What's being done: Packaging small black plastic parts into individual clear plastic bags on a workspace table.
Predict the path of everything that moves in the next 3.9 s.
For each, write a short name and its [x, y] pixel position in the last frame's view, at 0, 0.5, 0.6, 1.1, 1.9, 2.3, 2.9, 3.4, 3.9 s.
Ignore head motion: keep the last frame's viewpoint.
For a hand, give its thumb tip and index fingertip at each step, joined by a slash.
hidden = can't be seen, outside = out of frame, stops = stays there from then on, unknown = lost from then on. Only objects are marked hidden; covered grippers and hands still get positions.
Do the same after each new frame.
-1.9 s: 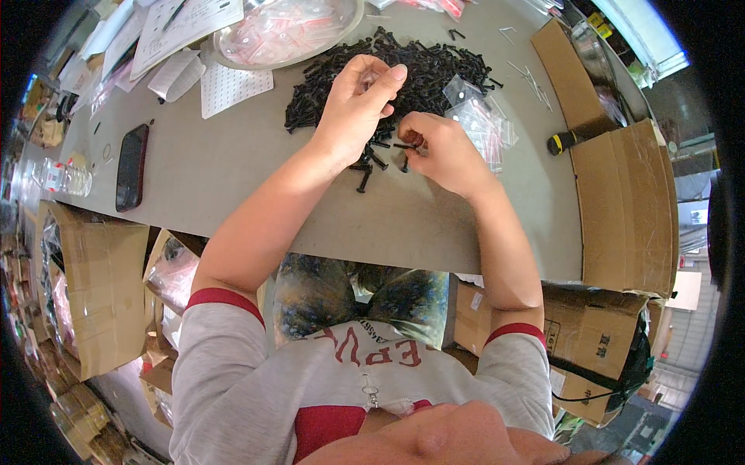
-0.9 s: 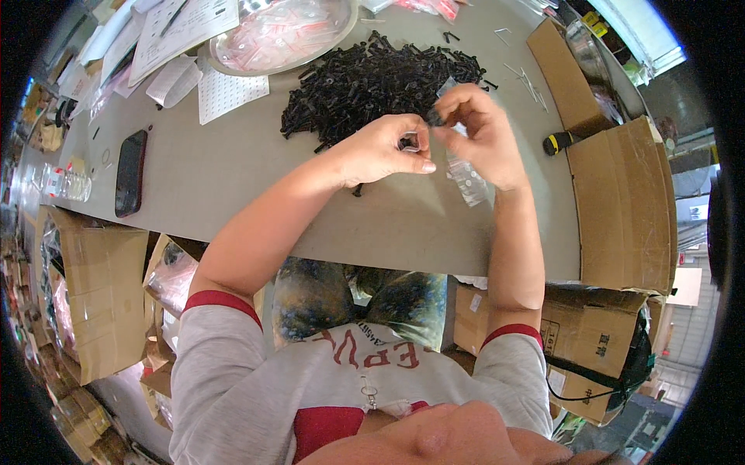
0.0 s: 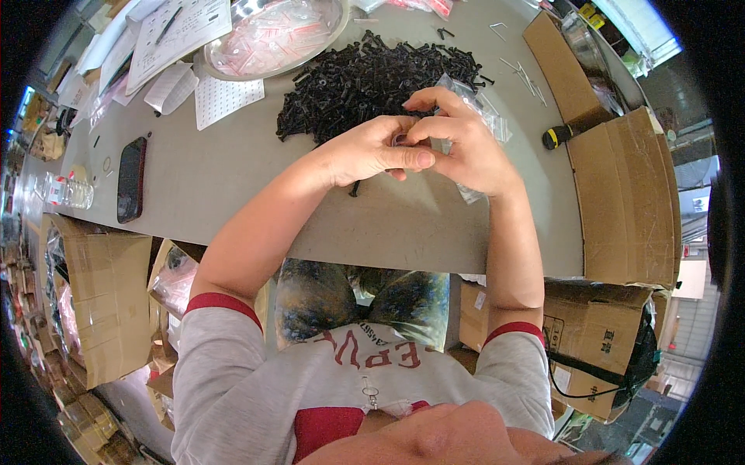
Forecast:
small clear zip bag: [403, 144] [410, 133] [410, 135] [543, 80] hidden hidden hidden hidden hidden
small clear zip bag: hidden hidden hidden hidden [479, 157] [401, 123] [390, 107] [381, 116] [407, 130]
bunch of black plastic screws: [414, 131] [407, 139] [406, 141] [538, 83] hidden hidden hidden hidden hidden
bunch of black plastic screws: hidden hidden hidden hidden hidden hidden [387, 165] [404, 152] [421, 114]
left hand: [434, 157]/[431, 146] [411, 116]/[408, 118] [411, 117]/[409, 119] [408, 114]/[404, 111] [417, 127]/[411, 117] [409, 120]/[406, 118] [392, 97]/[393, 98] [399, 103]/[393, 101] [427, 150]/[420, 135]
right hand: [419, 155]/[416, 141] [421, 127]/[425, 122] [419, 130]/[424, 125] [564, 95]/[562, 95] [472, 155]/[476, 147] [429, 126]/[429, 119] [391, 170]/[388, 162] [414, 148]/[412, 144] [428, 127]/[434, 117]

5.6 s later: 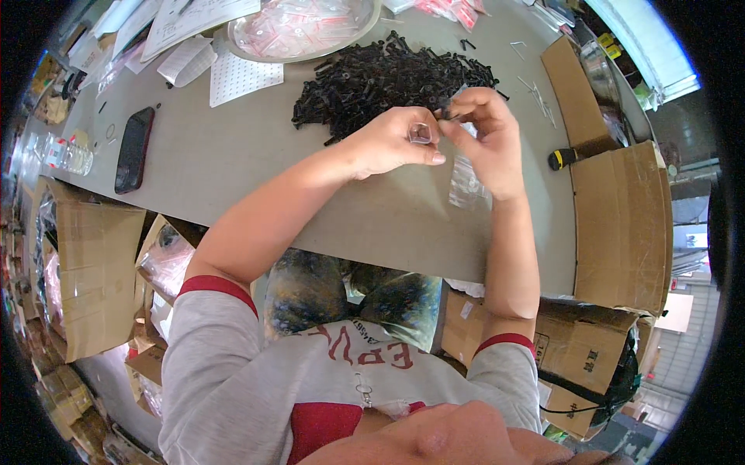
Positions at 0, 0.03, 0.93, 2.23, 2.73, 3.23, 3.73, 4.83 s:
small clear zip bag: [420, 134] [421, 134] [415, 122] [400, 94] [417, 133] [418, 140] stops
bunch of black plastic screws: [445, 115] [441, 118] [455, 115] [418, 146] [451, 110] [420, 140] [418, 137] [412, 146]
left hand: [445, 153]/[438, 139] [447, 157]/[440, 142] [438, 152]/[429, 138] [437, 102]/[422, 100] [441, 159]/[433, 144] [439, 170]/[440, 147] [447, 166]/[440, 153] [444, 139]/[442, 148]
right hand: [445, 129]/[450, 105] [441, 131]/[448, 104] [454, 130]/[458, 111] [420, 148]/[415, 134] [450, 125]/[456, 103] [438, 148]/[432, 130] [445, 138]/[446, 126] [437, 146]/[430, 125]

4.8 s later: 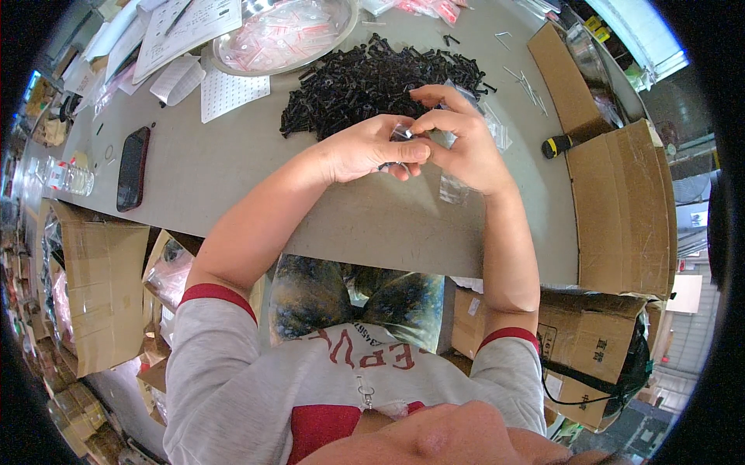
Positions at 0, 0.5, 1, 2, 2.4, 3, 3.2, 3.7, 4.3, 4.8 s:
small clear zip bag: [400, 139] [407, 119] [422, 130] [415, 141] [415, 144] [419, 142] [421, 131] [620, 114] hidden hidden
small clear zip bag: hidden hidden hidden hidden hidden hidden hidden hidden [471, 149] [402, 112]
bunch of black plastic screws: [396, 145] [404, 123] [421, 139] [411, 148] [412, 151] [417, 149] [417, 139] [620, 114] hidden hidden
left hand: [425, 135]/[427, 145] [424, 136]/[427, 130] [419, 132]/[423, 119] [417, 124]/[418, 124] [415, 128]/[415, 130] [413, 126]/[414, 129] [414, 114]/[414, 118] [404, 118]/[405, 119] [414, 126]/[413, 121] [395, 104]/[398, 93]
right hand: [420, 143]/[412, 123] [424, 127]/[430, 118] [436, 135]/[441, 135] [430, 140]/[438, 141] [425, 139]/[430, 137] [427, 136]/[431, 136] [442, 131]/[448, 134] [619, 120]/[620, 114] [463, 156]/[461, 148] [424, 141]/[424, 130]

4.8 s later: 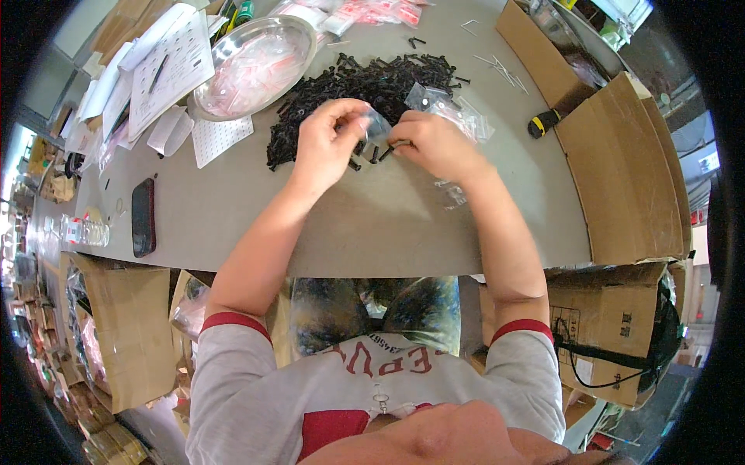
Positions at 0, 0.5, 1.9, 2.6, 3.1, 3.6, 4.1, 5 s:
small clear zip bag: [374, 126] [348, 118] [350, 121] [366, 135] [318, 107] [322, 109] [327, 111] [342, 116]
bunch of black plastic screws: [393, 148] [369, 160] hidden [405, 133] [398, 142] [391, 149] [385, 157] hidden
left hand: [365, 120]/[367, 109] [357, 107]/[352, 109] [380, 123]/[369, 119] [396, 147]/[385, 144] [343, 96]/[335, 88] [350, 101]/[342, 101] [352, 103]/[344, 102] [374, 116]/[365, 112]
right hand: [402, 149]/[400, 138] [383, 164]/[378, 155] [407, 137]/[401, 130] [405, 124]/[405, 117] [373, 152]/[358, 144] [377, 158]/[362, 150] [393, 151]/[382, 141] [393, 175]/[378, 158]

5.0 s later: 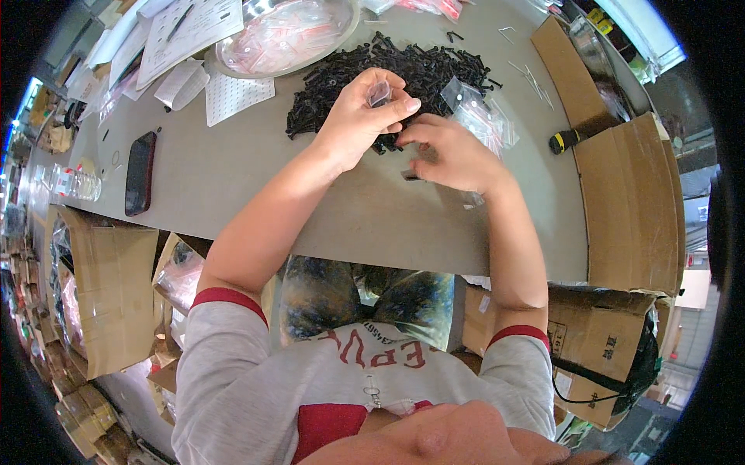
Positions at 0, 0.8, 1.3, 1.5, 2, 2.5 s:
small clear zip bag: [380, 94] [386, 109] [392, 116] [398, 123] [385, 104] [404, 136]
left hand: [414, 100]/[404, 95] [417, 120]/[404, 118] [422, 133]/[411, 128] [431, 141]/[421, 132] [417, 111]/[402, 106] [430, 162]/[427, 143]
right hand: [418, 164]/[405, 144] [429, 137]/[427, 121] [427, 130]/[423, 118] [424, 130]/[423, 120] [425, 142]/[424, 132] [430, 134]/[427, 116]

